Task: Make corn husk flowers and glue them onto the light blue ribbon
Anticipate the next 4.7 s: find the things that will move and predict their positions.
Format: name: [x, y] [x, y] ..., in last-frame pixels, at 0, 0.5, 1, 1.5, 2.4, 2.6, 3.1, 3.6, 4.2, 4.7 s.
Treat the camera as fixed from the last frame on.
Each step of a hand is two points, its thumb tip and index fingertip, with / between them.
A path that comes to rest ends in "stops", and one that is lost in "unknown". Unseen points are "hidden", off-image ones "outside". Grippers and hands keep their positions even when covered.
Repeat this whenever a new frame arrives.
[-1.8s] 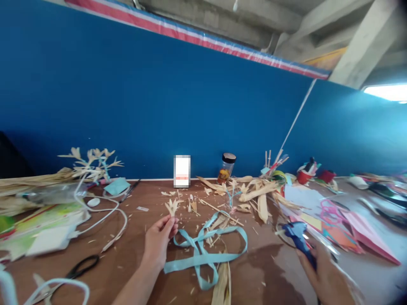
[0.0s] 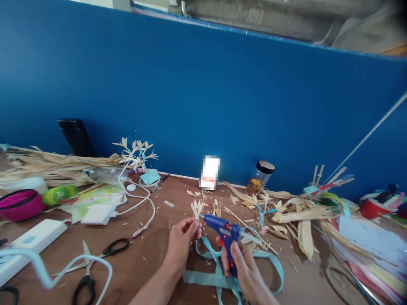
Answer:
blue hot glue gun: [225, 232] [225, 233] [225, 232] [225, 232] [224, 234] [224, 233] [225, 233] [267, 232] outside [353, 304]
right hand: [233, 241]/[221, 245] [232, 243]/[219, 245] [231, 243]/[220, 245] [232, 243]/[221, 245] [230, 243]/[221, 250] [230, 243]/[222, 250] [230, 244]/[220, 250] [278, 256]/[280, 233] outside outside/[314, 299]

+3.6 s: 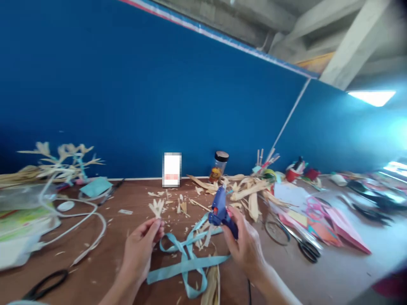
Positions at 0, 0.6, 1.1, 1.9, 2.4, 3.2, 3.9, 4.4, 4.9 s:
blue hot glue gun: [221, 212] [280, 244] [277, 243] stops
corn husk flower: [157, 208] [158, 210] [156, 210] [101, 203] [118, 204] [163, 213] stops
small corn husk petal: hidden hidden hidden [140, 232] [150, 212] [173, 215] [178, 214] [170, 218] [171, 221]
left hand: [162, 222]/[160, 221] [163, 224]/[161, 220] [161, 221]/[159, 219] [110, 212]/[109, 210] [128, 213]/[126, 212] [166, 224]/[168, 223] [164, 223]/[165, 222] [167, 224]/[168, 222] [164, 223]/[165, 221]
right hand: [229, 228]/[230, 210] [288, 258]/[287, 245] [255, 261]/[253, 250] [144, 225]/[141, 227] [154, 215]/[153, 213] [171, 217]/[175, 217] [174, 214]/[174, 215] [176, 221]/[172, 212] [168, 224]/[174, 215]

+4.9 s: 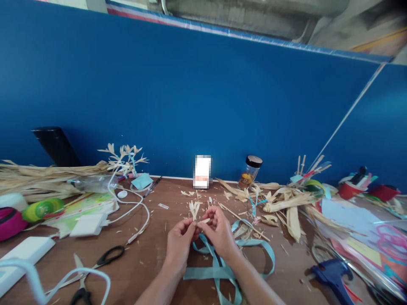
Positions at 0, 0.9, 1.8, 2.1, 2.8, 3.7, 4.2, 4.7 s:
corn husk flower: [194, 211] [201, 213] stops
right hand: [201, 224]/[206, 215] [205, 219]/[204, 225] [205, 218]/[205, 225] [203, 219]/[202, 223] stops

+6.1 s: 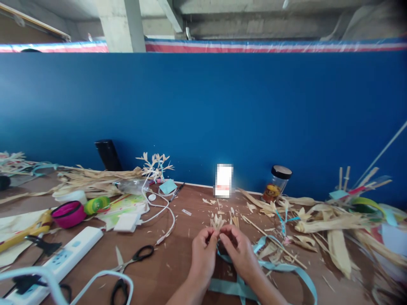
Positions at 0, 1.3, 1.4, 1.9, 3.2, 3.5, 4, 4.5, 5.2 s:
corn husk flower: [218, 224] [222, 223] [222, 224] [224, 224] [229, 223] [226, 221] [223, 222] stops
right hand: [223, 236]/[221, 234] [224, 231]/[224, 234] [224, 231]/[224, 234] [224, 231]/[226, 235] [227, 229]/[228, 237] [226, 230]/[226, 236] stops

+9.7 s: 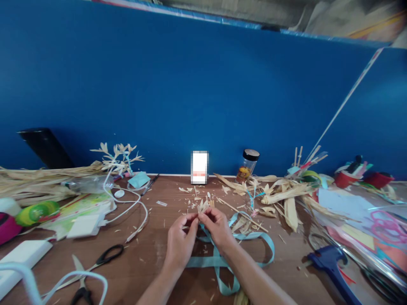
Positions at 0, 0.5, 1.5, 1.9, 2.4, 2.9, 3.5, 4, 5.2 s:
corn husk flower: [202, 208] [195, 212] [200, 209] [199, 209] [198, 213] [199, 210] [196, 217] stops
left hand: [197, 219]/[198, 215] [192, 218]/[195, 212] [198, 223]/[202, 218] [193, 220]/[197, 219] [196, 221]/[199, 213] [198, 227]/[202, 216] [191, 213]/[191, 218] [193, 214]/[193, 216] [189, 211]/[190, 205]

